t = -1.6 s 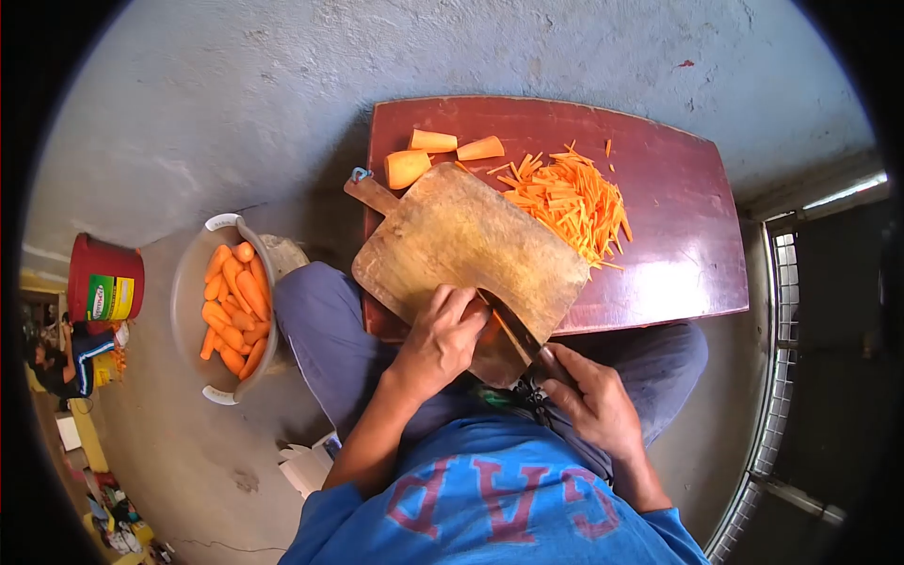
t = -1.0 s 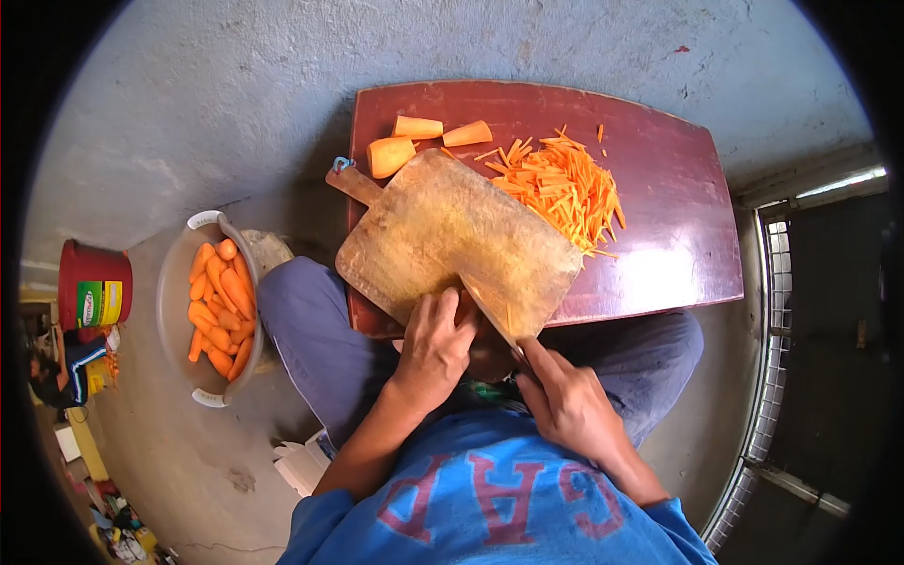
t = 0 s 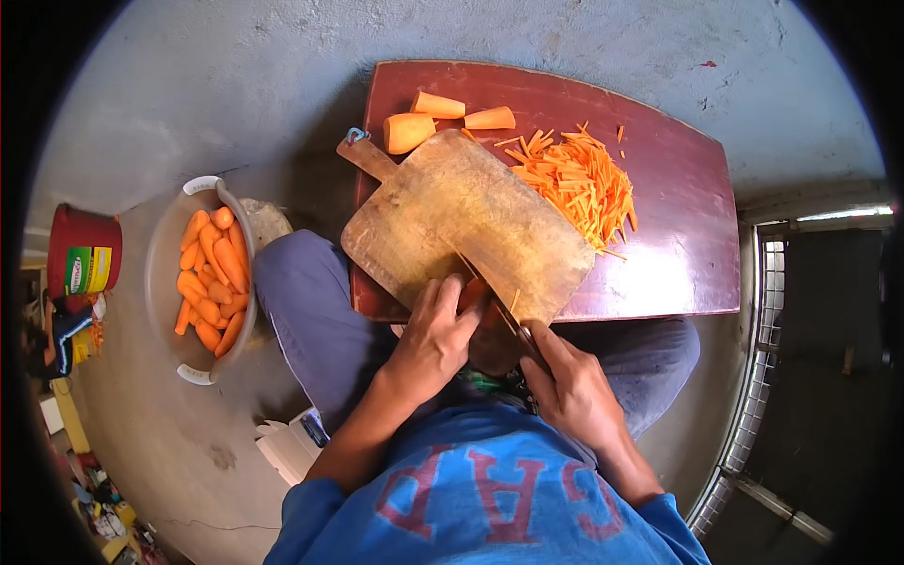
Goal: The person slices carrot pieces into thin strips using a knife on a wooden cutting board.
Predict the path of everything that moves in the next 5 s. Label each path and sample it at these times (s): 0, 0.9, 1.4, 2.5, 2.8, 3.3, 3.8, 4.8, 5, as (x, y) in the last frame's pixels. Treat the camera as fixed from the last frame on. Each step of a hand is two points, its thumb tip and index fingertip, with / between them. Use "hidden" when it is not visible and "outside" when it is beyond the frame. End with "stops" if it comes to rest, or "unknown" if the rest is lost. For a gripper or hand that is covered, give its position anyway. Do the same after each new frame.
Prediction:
kitchen knife: (500, 305) (497, 318) (487, 308) (486, 329) (483, 331) (482, 330) (478, 334) (657, 233) (656, 234)
bunch of carrot strips: (473, 292) (473, 292) (475, 295) (477, 296) (477, 297) (477, 298) (476, 298) (642, 189) (645, 186)
left hand: (463, 323)/(481, 296) (456, 324)/(476, 301) (452, 326)/(468, 307) (450, 329)/(458, 319) (447, 329)/(452, 324) (444, 325)/(450, 318) (427, 301)/(427, 296) (626, 209)/(634, 173) (616, 164)/(613, 135)
right hand: (523, 368)/(526, 326) (519, 374)/(521, 334) (512, 371)/(512, 330) (509, 386)/(513, 343) (507, 387)/(510, 342) (510, 387)/(509, 344) (507, 380)/(504, 345) (642, 285)/(653, 245) (645, 288)/(656, 253)

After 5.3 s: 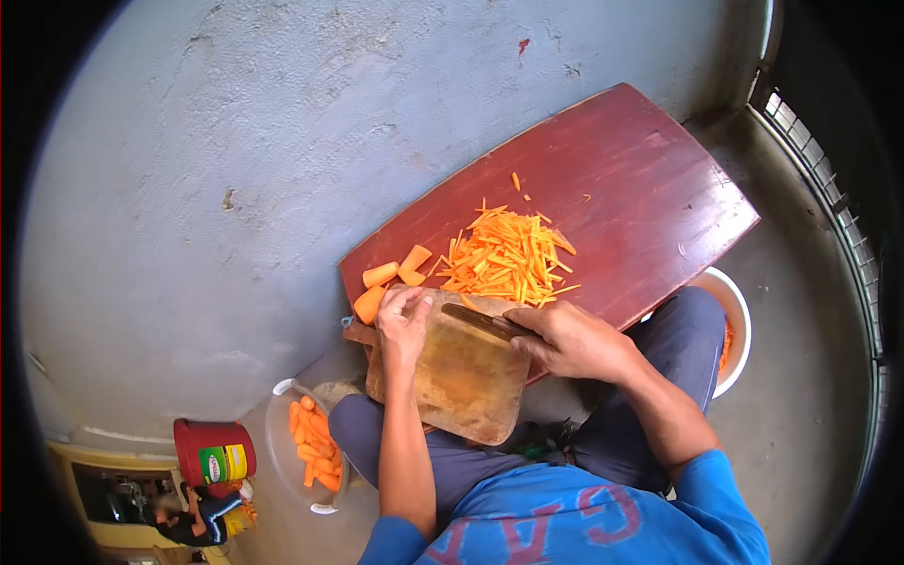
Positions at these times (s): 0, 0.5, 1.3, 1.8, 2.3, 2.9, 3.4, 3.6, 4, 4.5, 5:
kitchen knife: (494, 325) (508, 291) (499, 289) (473, 348) (474, 395) (465, 373) (461, 376) (454, 370) (456, 380) (460, 375) (457, 385)
thin carrot slice: (411, 277) (411, 277) (408, 276) (460, 362) (465, 370) (468, 370) (465, 366) (463, 361) stops
left hand: (427, 300)/(419, 288) (409, 268)/(397, 246) (411, 271)/(407, 262) (467, 383)/(463, 374) (465, 389)/(465, 374) (470, 393)/(468, 381) (465, 391)/(462, 379) (466, 393)/(464, 382) (461, 389)/(458, 368) (460, 383)/(458, 367) (444, 382)/(443, 381)
right hand: (519, 344)/(514, 331) (523, 297)/(520, 290) (522, 310)/(516, 295) (499, 373)/(495, 346) (500, 438)/(492, 395) (497, 415)/(483, 379) (490, 414)/(480, 382) (485, 411)/(474, 377) (484, 413)/(474, 384) (489, 413)/(480, 381) (487, 421)/(481, 392)

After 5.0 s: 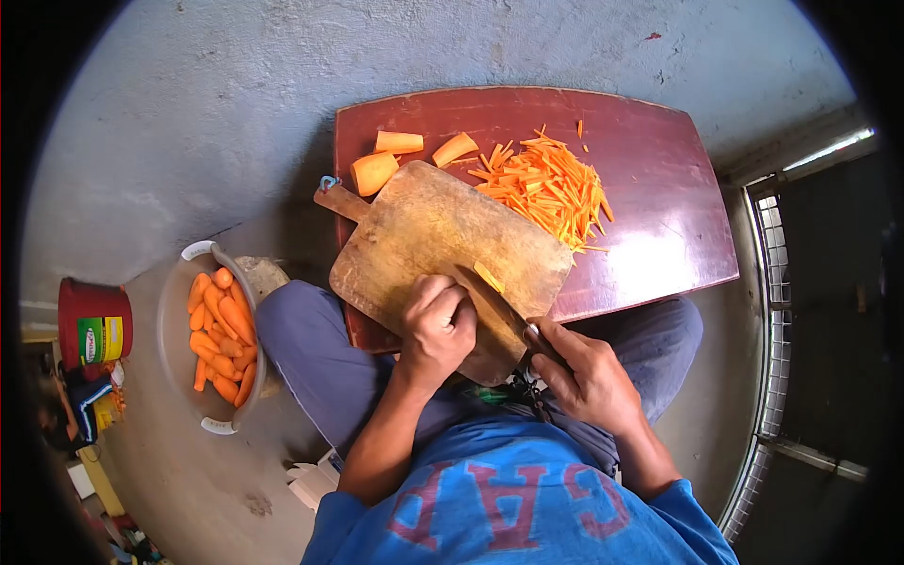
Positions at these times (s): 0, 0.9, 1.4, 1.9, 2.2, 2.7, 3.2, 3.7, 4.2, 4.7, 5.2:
kitchen knife: (503, 308) (585, 248) (600, 260) (567, 272) (560, 277) (531, 308) (512, 315) (500, 331) (488, 310) (467, 272) (497, 320)
thin carrot slice: (489, 278) (559, 193) hidden hidden hidden hidden hidden hidden hidden hidden hidden
thick carrot chunk: (373, 172) (373, 172) (373, 172) (378, 167) (379, 164) (481, 297) (454, 292) (464, 288) (463, 287) (453, 286) (465, 287)
left hand: (462, 298)/(466, 297) (566, 226)/(565, 189) (451, 142)/(448, 120) (388, 174)/(363, 126) (385, 185)/(362, 124) (474, 318)/(463, 277) (452, 308)/(445, 280) (451, 312)/(464, 284) stops
right hand: (534, 361)/(533, 324) (610, 306)/(602, 264) (613, 311)/(621, 274) (592, 327)/(600, 293) (584, 334)/(591, 298) (554, 366)/(554, 325) (540, 382)/(540, 322) (539, 410)/(538, 346) (528, 388)/(523, 332) (496, 328)/(497, 299) (542, 397)/(532, 337)

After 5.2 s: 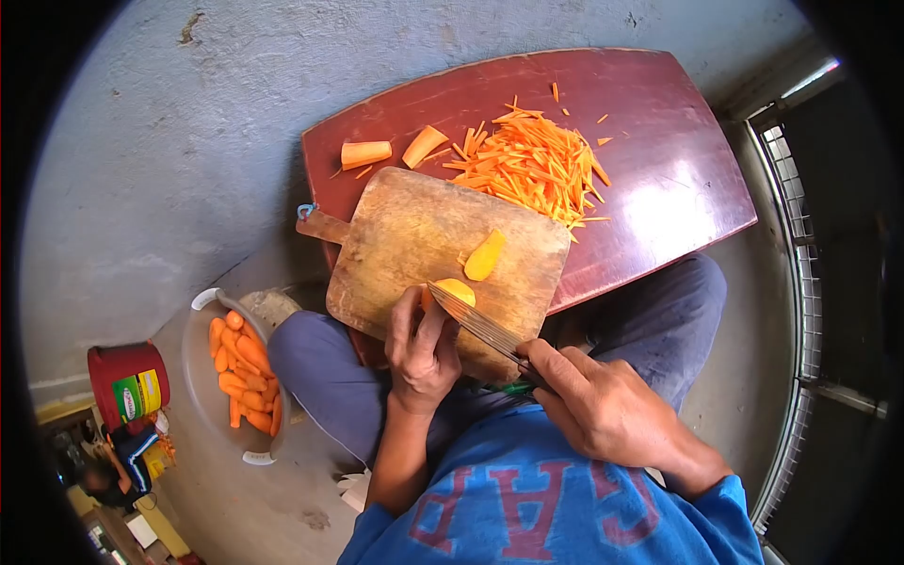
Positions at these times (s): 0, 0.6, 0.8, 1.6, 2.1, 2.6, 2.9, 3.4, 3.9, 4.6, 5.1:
kitchen knife: (484, 329) (464, 310) (449, 293) (494, 340) (464, 320) (466, 304) (499, 345) (473, 337) (455, 310) (488, 340) (470, 330)
right hand: (545, 402)/(525, 342) (519, 377)/(506, 327) (496, 358)/(483, 310) (552, 413)/(543, 355) (525, 388)/(517, 347) (508, 353)/(507, 316) (548, 403)/(540, 353) (533, 403)/(524, 359) (505, 370)/(502, 333) (546, 406)/(535, 354) (530, 393)/(519, 348)

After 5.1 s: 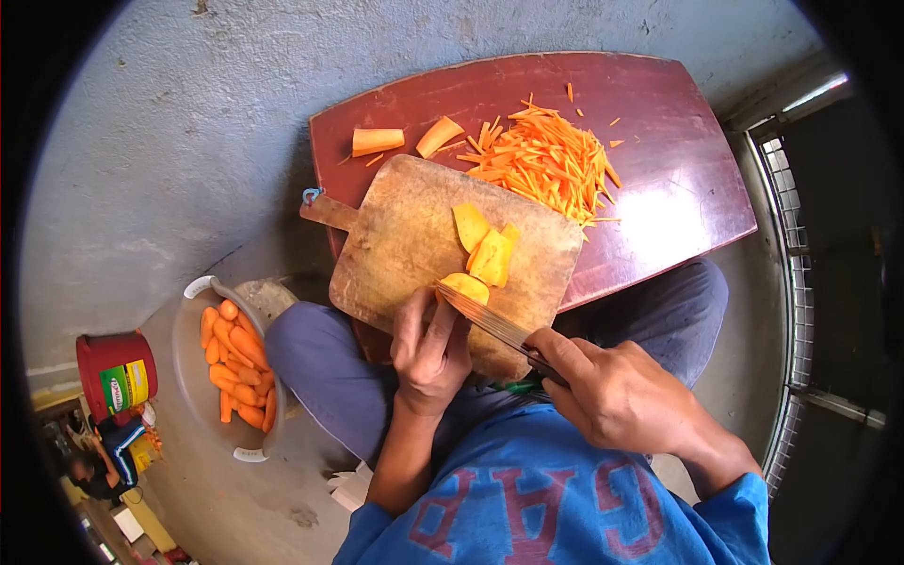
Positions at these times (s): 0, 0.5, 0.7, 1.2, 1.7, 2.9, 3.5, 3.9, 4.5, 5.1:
kitchen knife: (493, 323) (473, 301) (461, 284) (492, 320) (496, 328) (478, 316) (484, 322) (472, 319) (475, 316) (465, 286)
right hand: (553, 389)/(543, 343) (518, 360)/(522, 328) (505, 342)/(503, 308) (554, 389)/(537, 335) (557, 397)/(547, 346) (535, 379)/(528, 328) (546, 388)/(540, 345) (534, 381)/(527, 340) (546, 383)/(526, 331) (516, 337)/(511, 305)

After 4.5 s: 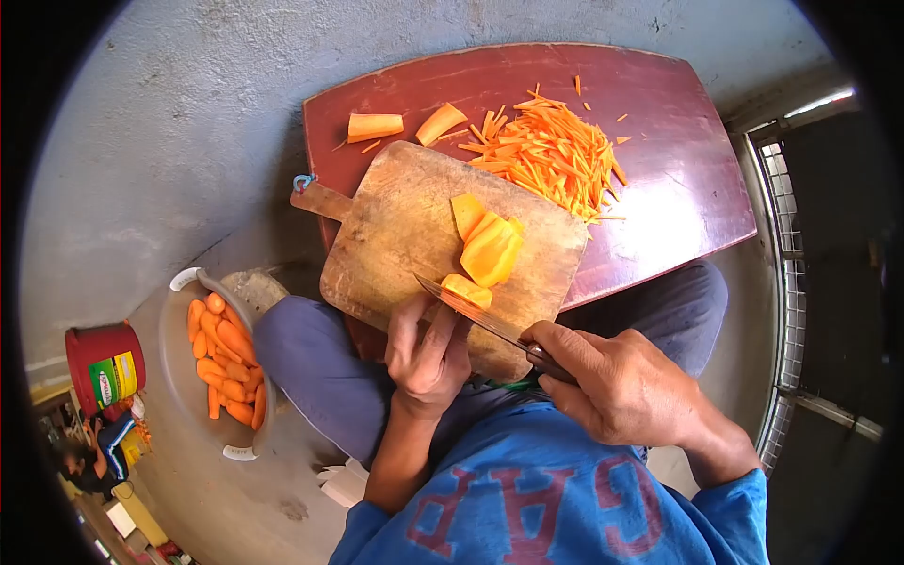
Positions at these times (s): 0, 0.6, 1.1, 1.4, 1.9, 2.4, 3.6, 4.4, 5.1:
kitchen knife: (480, 319) (467, 284) (483, 325) (480, 326) (458, 294) (491, 269) (491, 308) (504, 342) (480, 304)
right hand: (554, 391)/(535, 336) (520, 339)/(516, 306) (553, 396)/(538, 346) (547, 392)/(545, 349) (514, 349)/(506, 311) (558, 339)/(531, 278) (544, 368)/(530, 319) (571, 413)/(552, 352) (536, 362)/(515, 315)

